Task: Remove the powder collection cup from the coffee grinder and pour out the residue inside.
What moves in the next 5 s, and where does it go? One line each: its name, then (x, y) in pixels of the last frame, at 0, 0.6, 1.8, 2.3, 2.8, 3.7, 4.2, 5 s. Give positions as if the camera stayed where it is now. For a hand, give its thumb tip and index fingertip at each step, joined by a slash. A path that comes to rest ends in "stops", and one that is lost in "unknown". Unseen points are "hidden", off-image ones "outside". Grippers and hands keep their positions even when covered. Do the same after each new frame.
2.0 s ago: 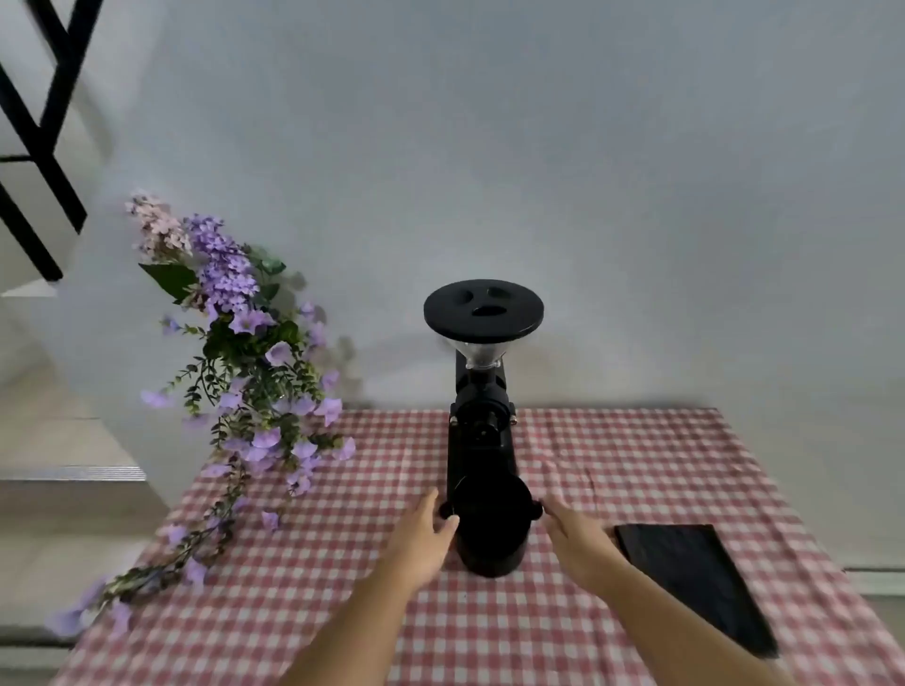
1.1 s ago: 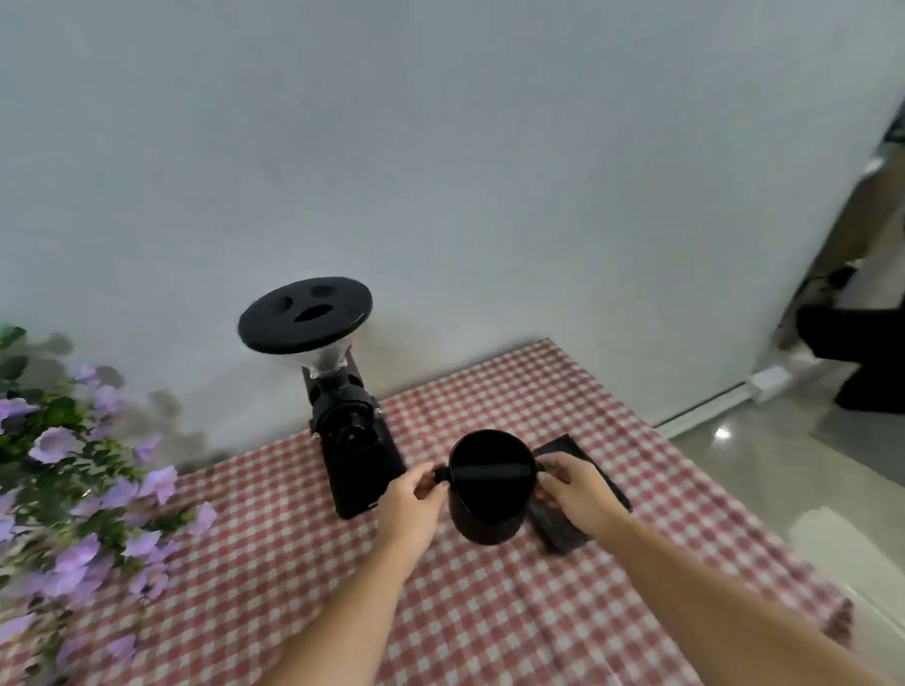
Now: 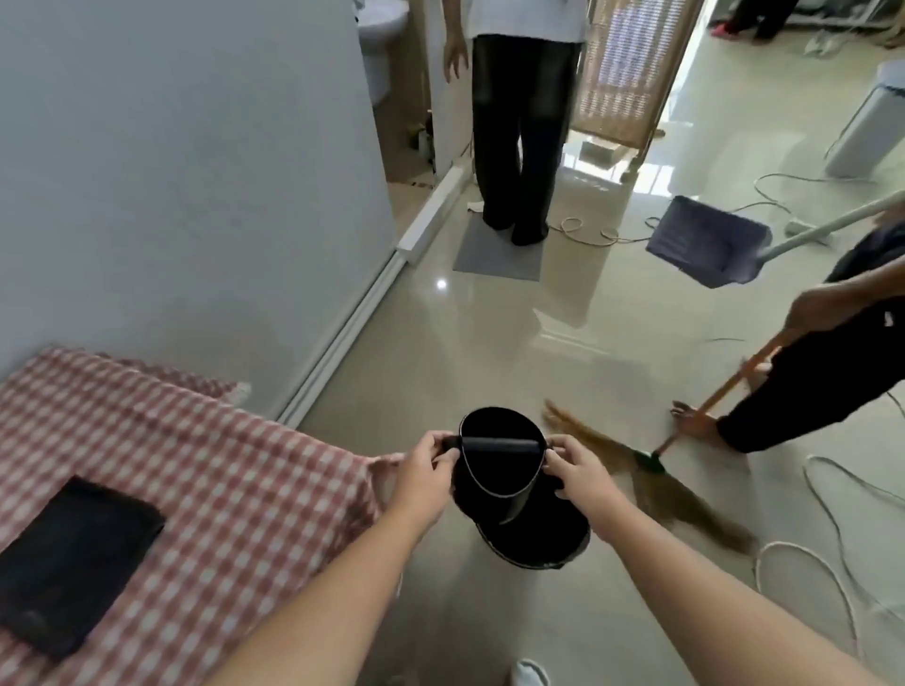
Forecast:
black powder collection cup: (498, 464) (529, 528) (535, 517) (541, 516) (538, 511) (549, 471) (387, 344) outside
left hand: (451, 455)/(461, 446) (497, 502)/(499, 507) (529, 490)/(510, 497) (530, 493)/(511, 488) (527, 488)/(508, 488) (539, 503)/(523, 452) (397, 403)/(335, 332) outside
right hand: (547, 452)/(536, 449) (540, 498)/(559, 497) (537, 485)/(561, 493) (536, 487)/(563, 493) (534, 481)/(560, 487) (541, 516)/(587, 450) (405, 413)/(423, 302) outside

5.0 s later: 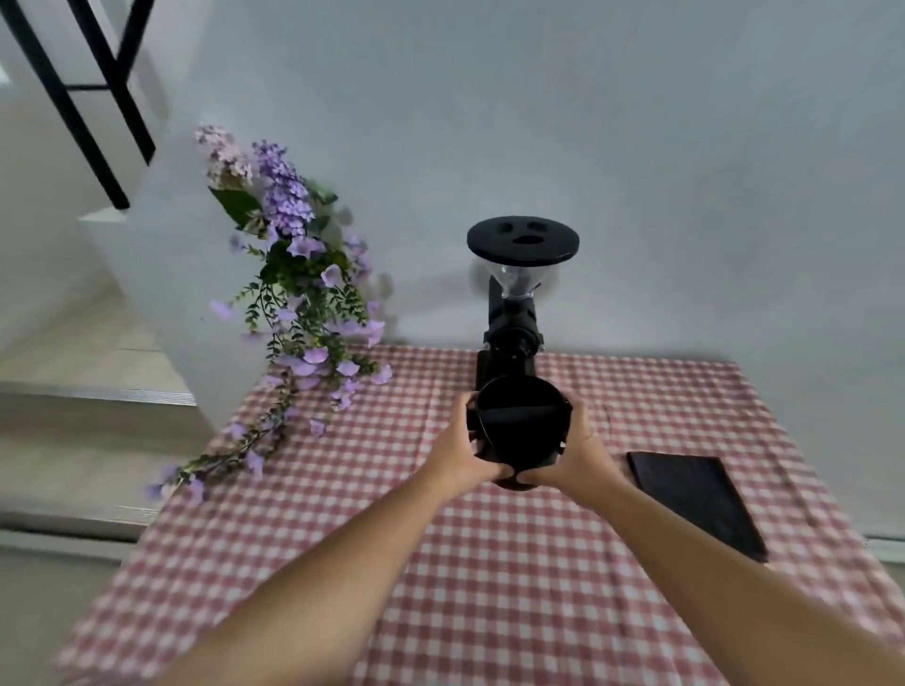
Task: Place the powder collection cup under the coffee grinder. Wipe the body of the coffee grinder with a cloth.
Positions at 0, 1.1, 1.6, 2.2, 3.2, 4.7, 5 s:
black powder collection cup: (519, 429) (496, 444) (496, 444) (496, 444) (490, 452) stops
dark gray cloth: (696, 499) (696, 499) (690, 506) (660, 425) (526, 464) (528, 445) (529, 435)
left hand: (521, 471)/(483, 394) (611, 429)/(616, 393) (665, 483)/(621, 460) (625, 393)/(610, 379) (499, 463)/(477, 405) (467, 457)/(476, 396) (482, 459)/(476, 395)
right hand: (517, 475)/(561, 391) (650, 458)/(670, 416) (719, 498)/(733, 491) (671, 394)/(666, 394) (493, 439)/(482, 414) (519, 462)/(512, 433) (505, 487)/(485, 447)

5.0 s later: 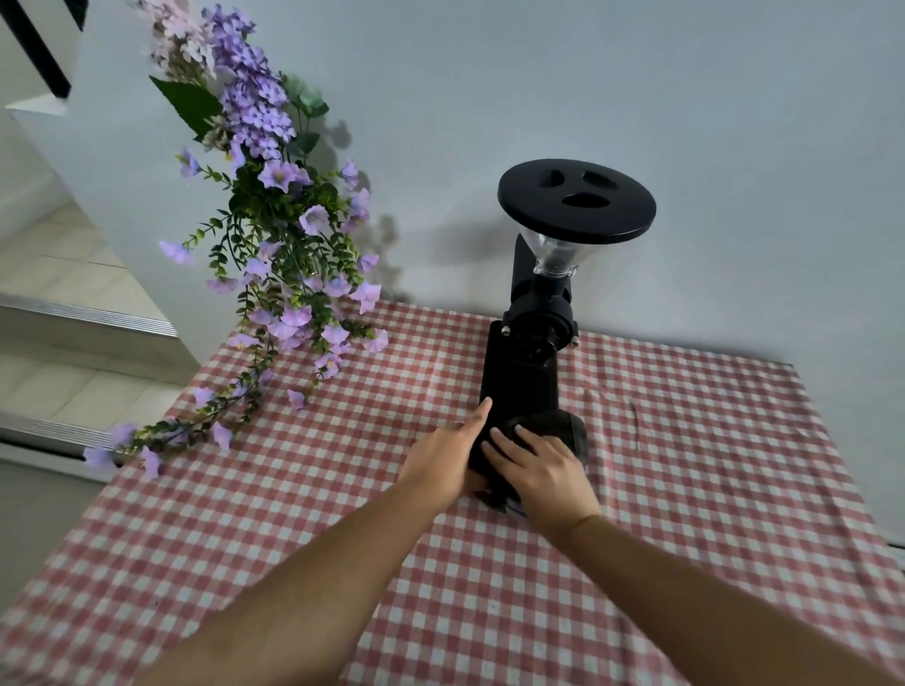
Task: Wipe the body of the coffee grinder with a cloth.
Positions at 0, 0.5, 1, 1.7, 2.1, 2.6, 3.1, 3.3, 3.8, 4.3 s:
black powder collection cup: (495, 458) (504, 454) (499, 455) (500, 453) (498, 454) (495, 451) (511, 454) (509, 458) (516, 449) (512, 457)
dark gray cloth: (544, 446) (550, 481) (534, 495) (531, 479) (537, 472) (525, 496) (538, 496) (562, 529) (520, 525) (557, 473)
left hand: (485, 467)/(486, 389) (499, 481)/(486, 391) (497, 476)/(486, 391) (505, 473)/(487, 388) (504, 472)/(487, 388) (493, 465)/(485, 388) (510, 474)/(484, 389) (508, 479)/(483, 394) (466, 472)/(476, 399) (509, 498)/(495, 395)
right hand: (509, 504)/(490, 455) (545, 421)/(515, 408) (520, 427)/(497, 421) (534, 433)/(517, 423) (552, 522)/(524, 480) (502, 442)/(486, 421) (546, 505)/(533, 462) (553, 476)/(539, 476) (514, 490)/(495, 476) (549, 480)/(530, 463)

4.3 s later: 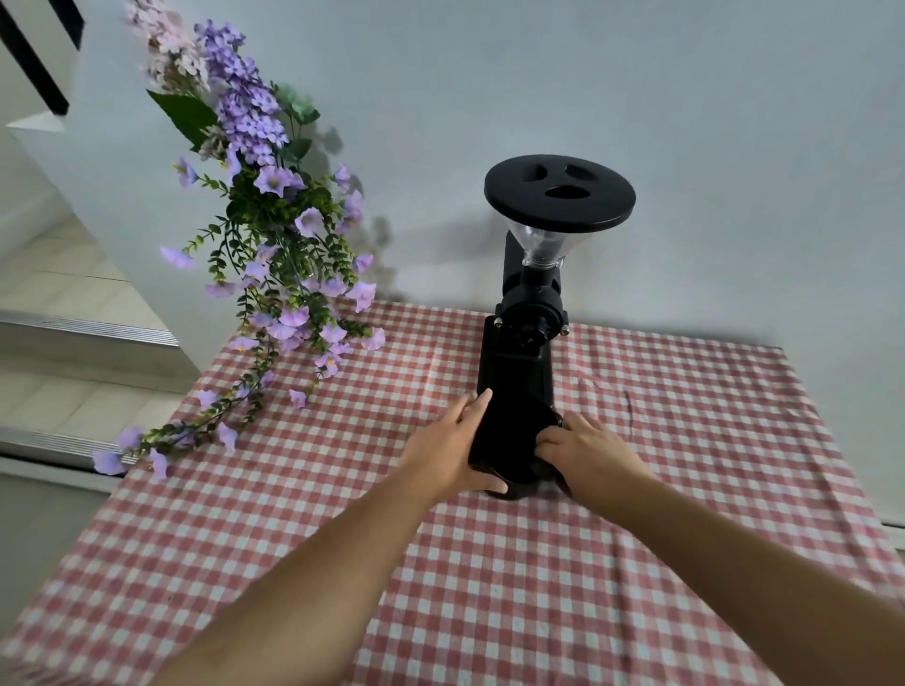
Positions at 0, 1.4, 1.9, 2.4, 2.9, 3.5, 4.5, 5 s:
dark gray cloth: (552, 455) (517, 418) (543, 442) (543, 431) (542, 474) (514, 462) (541, 489) (603, 444)
left hand: (507, 483)/(490, 385) (492, 451)/(487, 448) (494, 448)/(481, 433) (494, 450)/(482, 438) (492, 449)/(482, 443) (486, 451)/(480, 446) (496, 476)/(482, 442) (508, 490)/(491, 451)
right hand: (544, 463)/(526, 448) (506, 412)/(487, 401) (535, 468)/(524, 415) (540, 427)/(528, 388) (546, 443)/(536, 425) (510, 463)/(482, 434) (532, 470)/(524, 463) (604, 414)/(587, 408)

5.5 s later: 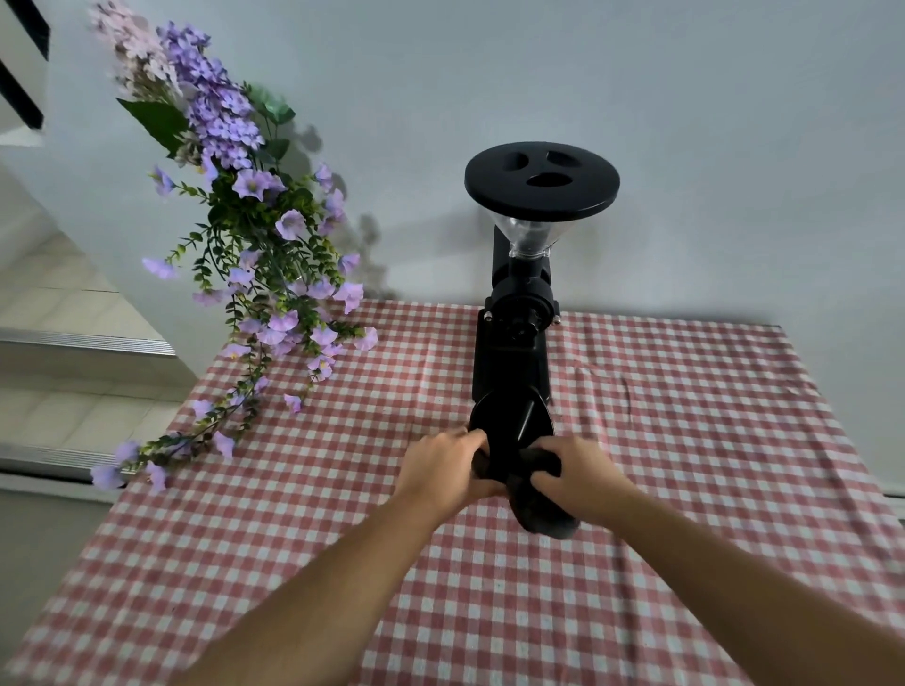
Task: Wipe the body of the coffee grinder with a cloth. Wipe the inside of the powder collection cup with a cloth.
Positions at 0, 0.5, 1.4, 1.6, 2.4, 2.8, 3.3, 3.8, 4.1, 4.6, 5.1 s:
black powder collection cup: (509, 437) (504, 437) (509, 439) (510, 434) (470, 427) (462, 434) (480, 442) (475, 451) (474, 461) stops
dark gray cloth: (540, 495) (547, 427) (549, 483) (552, 501) (527, 481) (522, 454) (532, 452) (552, 462) (535, 495) (538, 487) (522, 422)
left hand: (517, 481)/(492, 444) (521, 478)/(488, 442) (531, 501)/(504, 417) (528, 476)/(524, 409) (468, 459)/(482, 423) (449, 469)/(471, 452) (480, 438)/(474, 419) (471, 461)/(488, 420) (474, 470)/(498, 440) stops
right hand: (534, 471)/(520, 457) (559, 431)/(528, 397) (553, 473)/(549, 443) (563, 491)/(561, 467) (526, 486)/(513, 456) (523, 451)/(518, 432) (535, 438)/(530, 414) (555, 446)/(554, 422) (538, 475)/(525, 454) (538, 462)/(522, 446) (533, 415)/(517, 390)

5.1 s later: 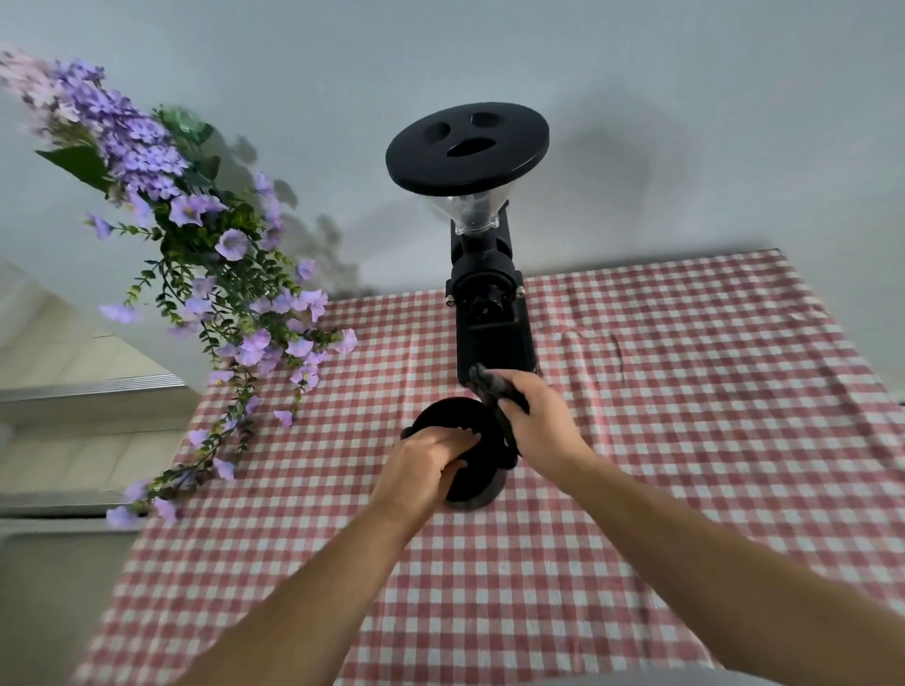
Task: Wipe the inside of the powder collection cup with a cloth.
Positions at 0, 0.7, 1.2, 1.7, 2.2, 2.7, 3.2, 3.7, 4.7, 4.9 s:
black powder collection cup: (462, 451) (467, 440) (477, 439) (480, 438) (474, 445) (479, 446) (486, 451) (492, 455) stops
dark gray cloth: (499, 403) (522, 453) (533, 461) (531, 455) (532, 442) (523, 490) (548, 432) (544, 430) (541, 453) (552, 459)
left hand: (456, 457)/(477, 430) (476, 425)/(479, 394) (487, 423)/(480, 393) (488, 417)/(471, 405) (468, 431)/(490, 409) (476, 440)/(488, 419) (483, 441)/(481, 416) (496, 442)/(484, 420) (494, 436)/(469, 431) (501, 433)/(470, 431)
right hand: (508, 394)/(489, 371) (520, 450)/(521, 426) (530, 461)/(532, 444) (527, 462)/(534, 445) (536, 430)/(525, 407) (527, 487)/(524, 466) (556, 416)/(531, 399) (549, 440)/(535, 417) (538, 483)/(520, 460) (551, 473)/(535, 454)

